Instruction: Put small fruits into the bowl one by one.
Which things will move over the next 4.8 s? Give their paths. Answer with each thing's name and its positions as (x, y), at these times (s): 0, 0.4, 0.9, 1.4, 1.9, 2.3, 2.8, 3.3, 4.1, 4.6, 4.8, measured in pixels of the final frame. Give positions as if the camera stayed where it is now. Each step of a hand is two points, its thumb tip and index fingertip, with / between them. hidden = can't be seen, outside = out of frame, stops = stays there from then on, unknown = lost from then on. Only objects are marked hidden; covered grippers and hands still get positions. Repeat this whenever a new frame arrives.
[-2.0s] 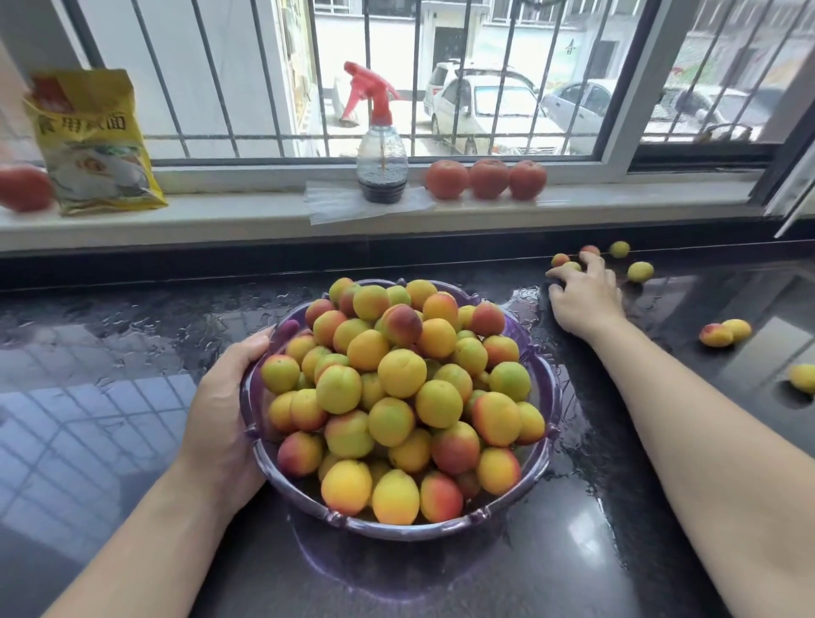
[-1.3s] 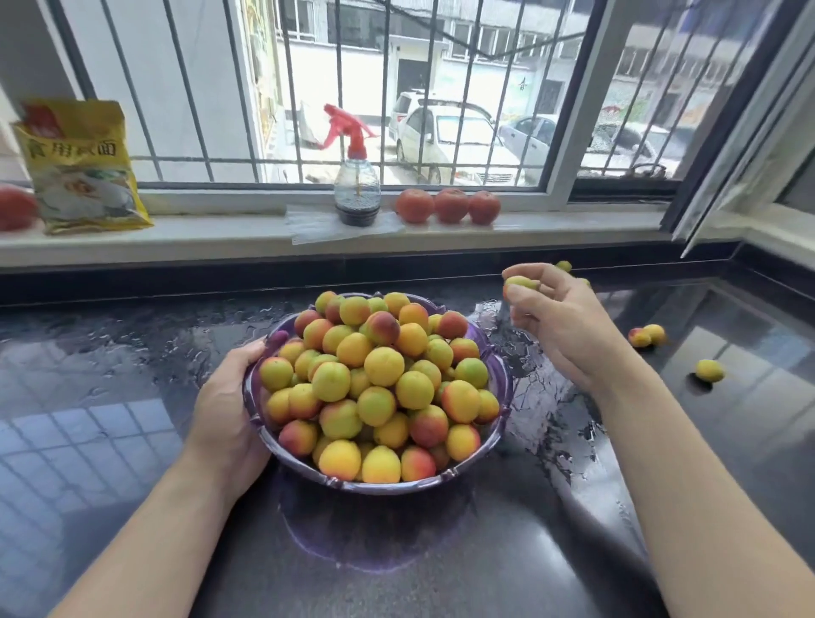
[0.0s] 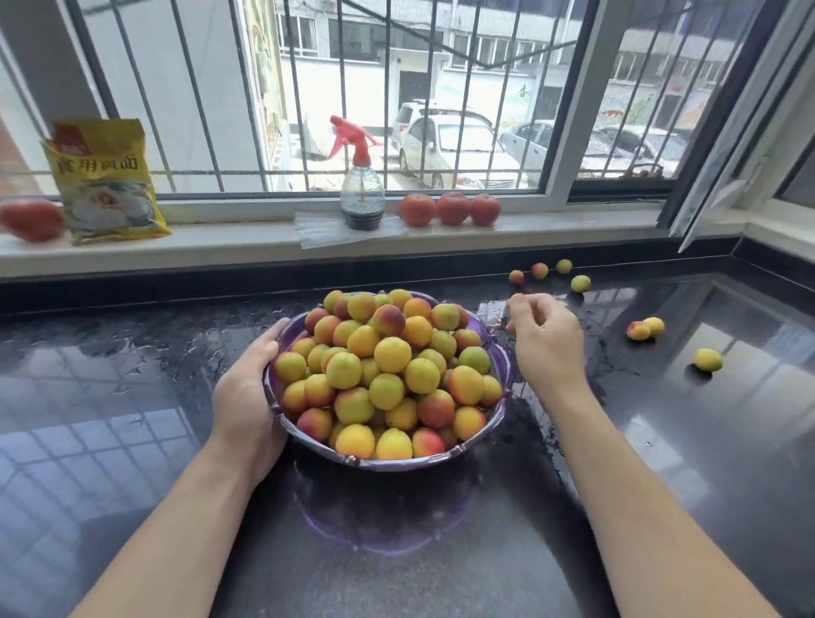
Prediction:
purple plastic bowl of fruit: (388, 382) (409, 392) (402, 387) stops
yellow-green plum: (708, 361) (708, 361) (708, 361) (621, 369) (486, 383) (487, 392) stops
red and yellow plum: (638, 331) (638, 331) (638, 331) (638, 331) (638, 331) (638, 331) (638, 331) (626, 328) (603, 321) (505, 356) (507, 359)
left hand: (276, 343)/(295, 325) (317, 417)/(279, 376) (321, 435)/(269, 392) (319, 429)/(274, 390) (321, 426)/(281, 392) (327, 433)/(282, 389) (330, 430)/(284, 387) (316, 419)/(271, 387) stops
right hand: (519, 294)/(508, 314) (544, 349)/(531, 341) (694, 373)/(698, 353) (661, 363)/(644, 352) (483, 399)/(497, 375) (484, 407)/(490, 385) (477, 398)/(489, 364) (609, 356)/(612, 338) (598, 322)/(591, 315) (530, 363)/(511, 353) (518, 377)/(505, 343)

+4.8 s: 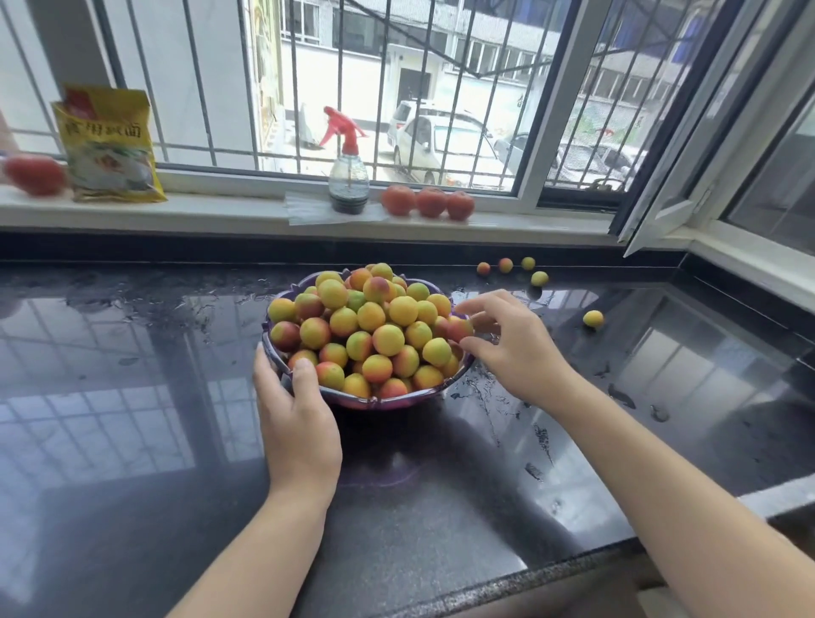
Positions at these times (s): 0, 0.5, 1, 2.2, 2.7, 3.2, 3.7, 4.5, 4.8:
purple plastic bowl of fruit: (369, 340) (369, 340) (369, 340) (387, 326) (376, 333) (389, 332) (387, 331) (378, 327) (385, 330)
yellow plum: (593, 319) (593, 319) (593, 319) (541, 297) (393, 319) (390, 333) (393, 336) hidden hidden
left hand: (293, 355)/(259, 331) (293, 354)/(259, 330) (291, 356)/(262, 329) (300, 334)/(285, 309) (346, 364)/(309, 344) (272, 327)/(291, 321) (278, 303)/(321, 313) (265, 272)/(295, 280) (293, 286)/(337, 284)
right hand: (464, 339)/(455, 311) (455, 346)/(443, 327) (526, 339)/(512, 330) (536, 299)/(531, 286) (382, 335)/(374, 311) (369, 351)/(363, 330) (497, 331)/(493, 319) (512, 302)/(502, 293) (483, 281)/(476, 264)

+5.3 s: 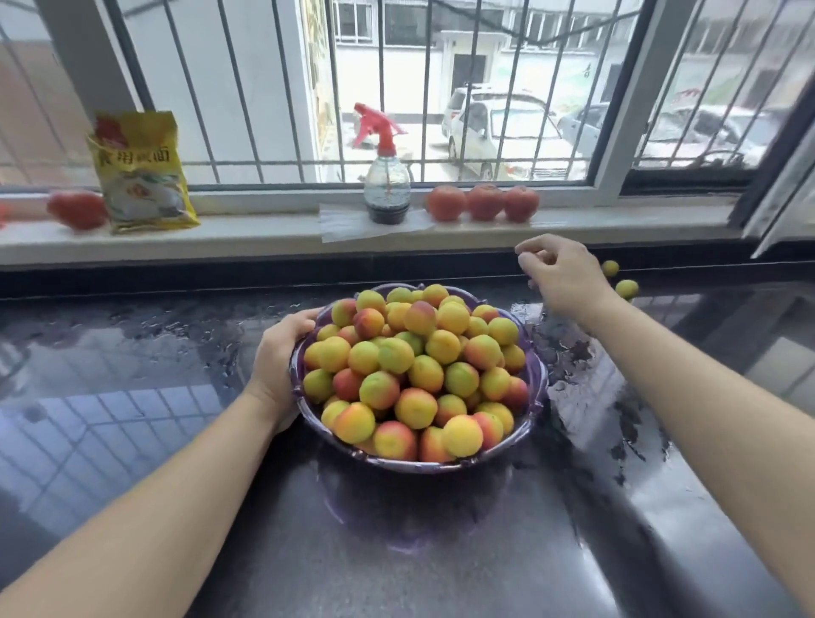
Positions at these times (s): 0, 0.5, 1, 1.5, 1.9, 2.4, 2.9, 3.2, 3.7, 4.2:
small reddish plum: (540, 257) (381, 323) (369, 336) hidden hidden hidden hidden hidden hidden hidden
small red and yellow plum: (579, 273) (579, 273) (579, 273) (579, 273) (579, 273) (576, 263) (516, 258) (470, 256) (410, 296) (407, 300)
left hand: (311, 321)/(349, 319) (302, 359)/(324, 345) (295, 362)/(321, 344) (308, 354)/(330, 348) (303, 350)/(328, 349) (303, 346)/(326, 352) (304, 346)/(318, 360) (302, 349)/(316, 366) (302, 348)/(314, 366) (302, 343)/(324, 361)
right hand: (521, 254)/(514, 253) (383, 318)/(377, 305) (377, 326)/(376, 308) (567, 340)/(555, 333) (539, 295)/(549, 282) (550, 279)/(565, 276) (500, 263)/(505, 251) (455, 249)/(447, 236) (392, 289)/(392, 282) (385, 289)/(390, 283)

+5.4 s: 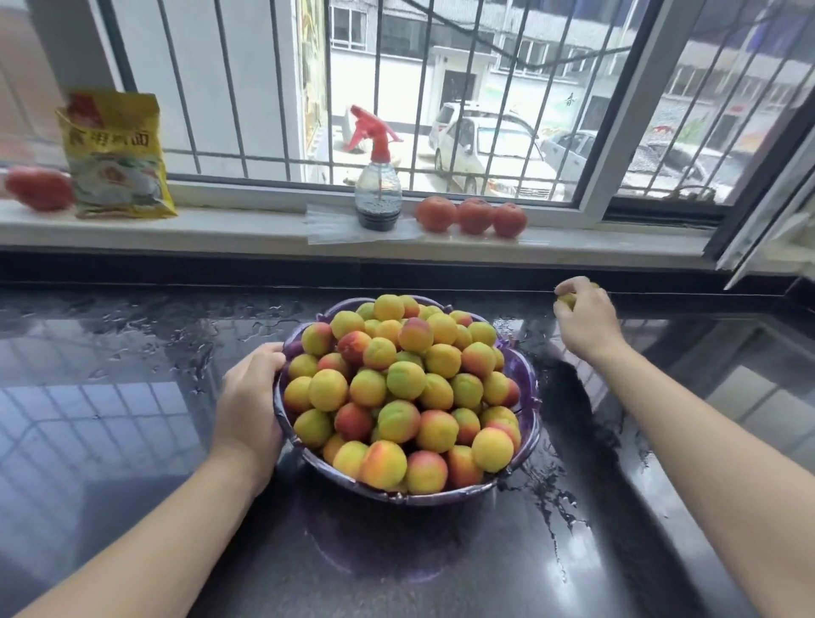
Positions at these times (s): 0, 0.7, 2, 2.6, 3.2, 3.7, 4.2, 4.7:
purple plastic bowl of fruit: (406, 403) (406, 403) (406, 403) (406, 403) (446, 375) (403, 407) (328, 439) (328, 439)
yellow-green plum: (567, 301) (410, 293) (458, 293) (458, 293) hidden hidden hidden hidden
small yellow-green plum: (593, 287) (593, 287) (593, 287) (569, 294) (492, 297) (379, 324) hidden hidden
left hand: (285, 353)/(308, 364) (282, 357)/(294, 381) (346, 332)/(365, 346) (352, 332)/(370, 335) (333, 380)/(347, 409) (266, 425)/(286, 439) (167, 386)/(175, 332) (246, 428)/(295, 375)
right hand: (562, 302)/(558, 291) (398, 291)/(403, 285) (568, 305)/(581, 291) (570, 291)/(566, 280) (480, 300)/(486, 285) (360, 332)/(359, 297) (442, 383)/(417, 369) (397, 401)/(351, 386)

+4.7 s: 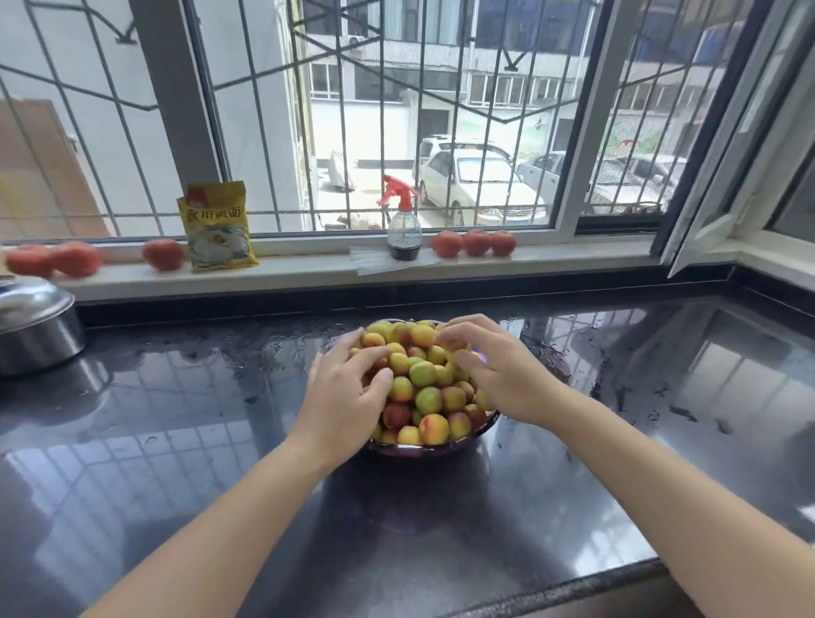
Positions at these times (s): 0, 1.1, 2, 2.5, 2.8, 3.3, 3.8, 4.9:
left hand: (387, 366)/(397, 346) (402, 354)/(408, 339) (392, 329)/(392, 314) (362, 313)/(371, 309) (357, 324)/(357, 308) (410, 339)/(414, 319) (370, 374)/(389, 359) (371, 347)/(377, 324)
right hand: (459, 352)/(434, 345) (458, 368)/(448, 358) (433, 330)/(430, 313) (445, 312)/(443, 308) (469, 335)/(461, 326) (415, 324)/(406, 315) (386, 355)/(374, 330) (371, 342)/(375, 326)

